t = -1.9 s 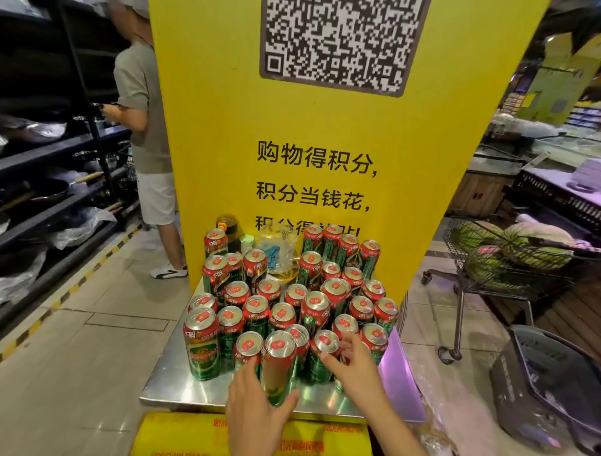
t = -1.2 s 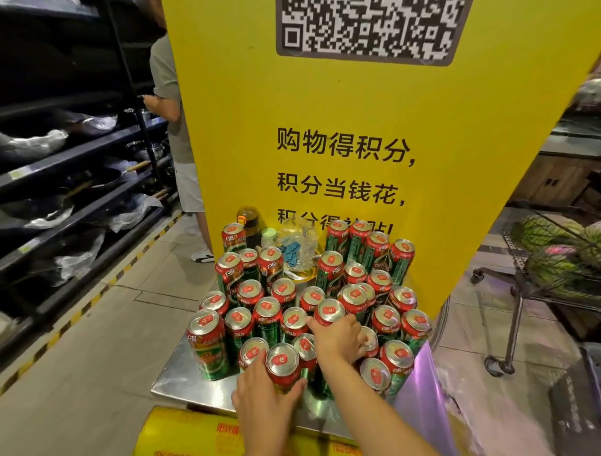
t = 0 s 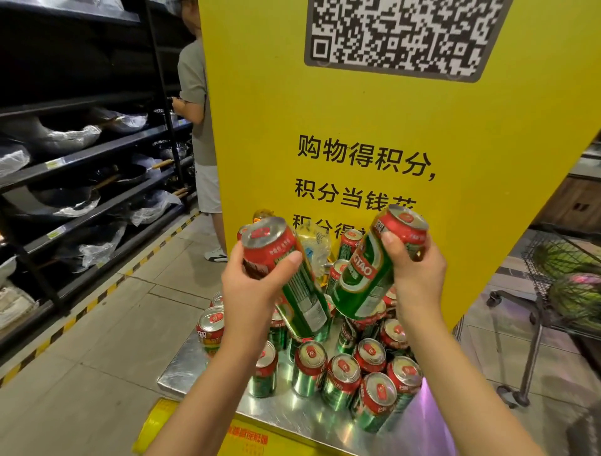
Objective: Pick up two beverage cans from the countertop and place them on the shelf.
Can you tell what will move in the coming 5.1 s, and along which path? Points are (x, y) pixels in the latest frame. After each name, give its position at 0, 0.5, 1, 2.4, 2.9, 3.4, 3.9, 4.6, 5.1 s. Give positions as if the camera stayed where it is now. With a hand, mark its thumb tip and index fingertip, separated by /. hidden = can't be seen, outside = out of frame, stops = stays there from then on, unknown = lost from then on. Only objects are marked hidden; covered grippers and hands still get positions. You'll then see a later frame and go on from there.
green and red Tsingtao beer can: (286, 280) (94, 369) hidden hidden hidden hidden hidden hidden hidden
green and red Tsingtao beer can: (377, 263) (246, 312) outside hidden hidden hidden hidden hidden outside
left hand: (302, 258)/(278, 234) (90, 308)/(106, 307) unknown
right hand: (383, 233)/(391, 223) (261, 266)/(234, 247) outside unknown

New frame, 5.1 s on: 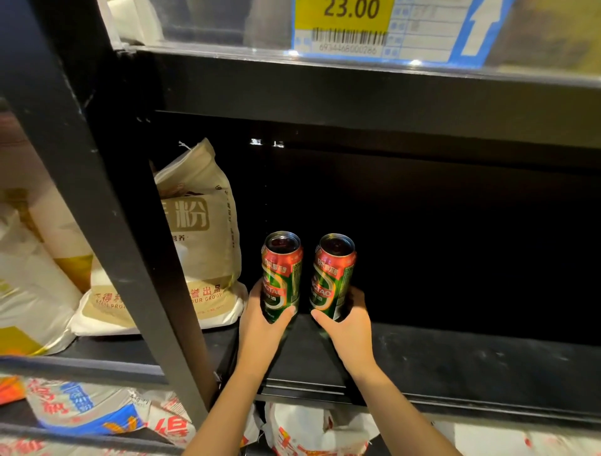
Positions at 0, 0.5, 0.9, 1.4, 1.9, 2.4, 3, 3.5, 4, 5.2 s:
green and red Tsingtao beer can: (332, 277) (327, 278) (328, 277) (327, 276) (324, 277) (323, 277) (320, 284) stops
left hand: (294, 307)/(272, 276) (300, 311)/(274, 281) (298, 313)/(270, 284) (294, 313)/(272, 287) (294, 311)/(269, 288) (293, 310)/(269, 284) (289, 346)/(272, 317) outside unknown
right hand: (311, 312)/(337, 287) (306, 314)/(327, 288) (311, 315)/(331, 292) (309, 314)/(332, 288) (309, 315)/(328, 293) (307, 315)/(324, 296) (336, 336)/(345, 314) outside unknown

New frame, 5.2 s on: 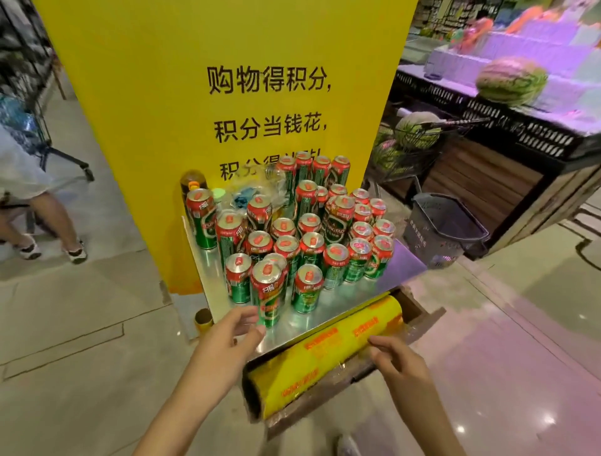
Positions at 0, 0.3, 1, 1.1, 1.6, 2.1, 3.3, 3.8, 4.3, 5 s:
green and red Tsingtao beer can: (268, 293) (268, 293) (272, 282) (270, 284) (264, 288) (258, 247) hidden hidden hidden hidden
green and red Tsingtao beer can: (338, 219) (338, 219) (343, 212) (343, 214) (340, 216) (360, 166) hidden hidden hidden hidden
left hand: (263, 324)/(263, 308) (274, 308)/(256, 300) (305, 271)/(256, 274) (302, 274)/(256, 272) (286, 276)/(255, 274) (289, 223)/(241, 222) unknown
right hand: (368, 353)/(363, 345) (367, 258)/(365, 252) (333, 218)/(342, 193) (333, 220)/(345, 198) (333, 221)/(336, 206) (352, 158)/(359, 139) unknown

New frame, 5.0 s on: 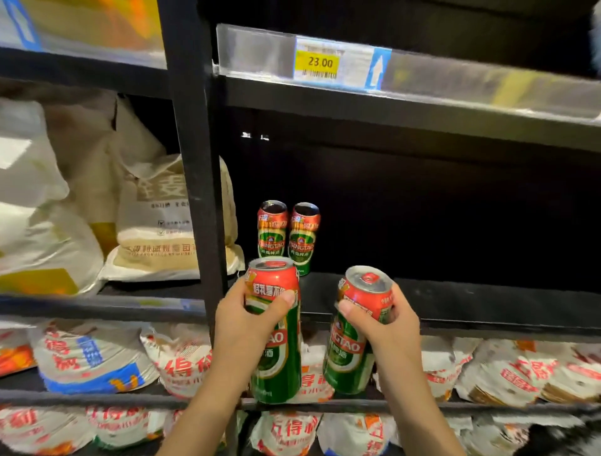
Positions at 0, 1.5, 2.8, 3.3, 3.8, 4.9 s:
green and red Tsingtao beer can: (273, 331) (271, 255) (270, 262) (270, 260) (270, 260) hidden
green and red Tsingtao beer can: (357, 330) (307, 257) (307, 264) (307, 262) (306, 262) hidden
left hand: (289, 293)/(277, 279) (289, 249)/(264, 227) (278, 293)/(258, 264) (277, 290)/(260, 263) (276, 291)/(258, 265) outside
right hand: (334, 308)/(357, 278) (298, 254)/(311, 232) (285, 295)/(311, 266) (289, 294)/(310, 267) (290, 294)/(312, 269) unknown

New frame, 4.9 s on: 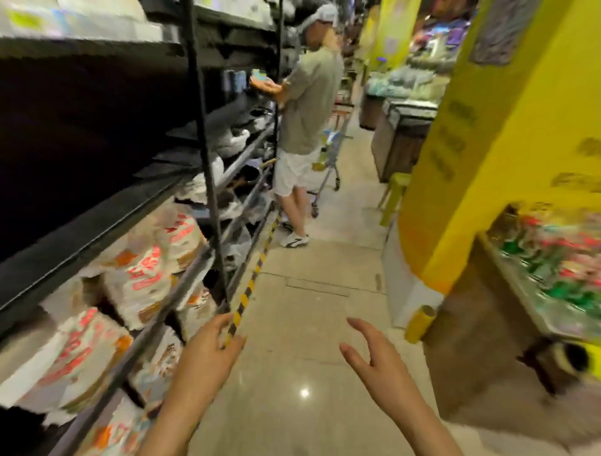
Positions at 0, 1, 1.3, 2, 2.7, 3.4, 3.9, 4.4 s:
green and red Tsingtao beer can: hidden (585, 245) (585, 245) (585, 245) (586, 244) (581, 245) (599, 232) outside
left hand: (244, 328)/(232, 309) outside outside outside outside/(583, 230) outside/(584, 233) outside outside
right hand: (340, 340)/(345, 312) outside outside outside outside outside outside outside

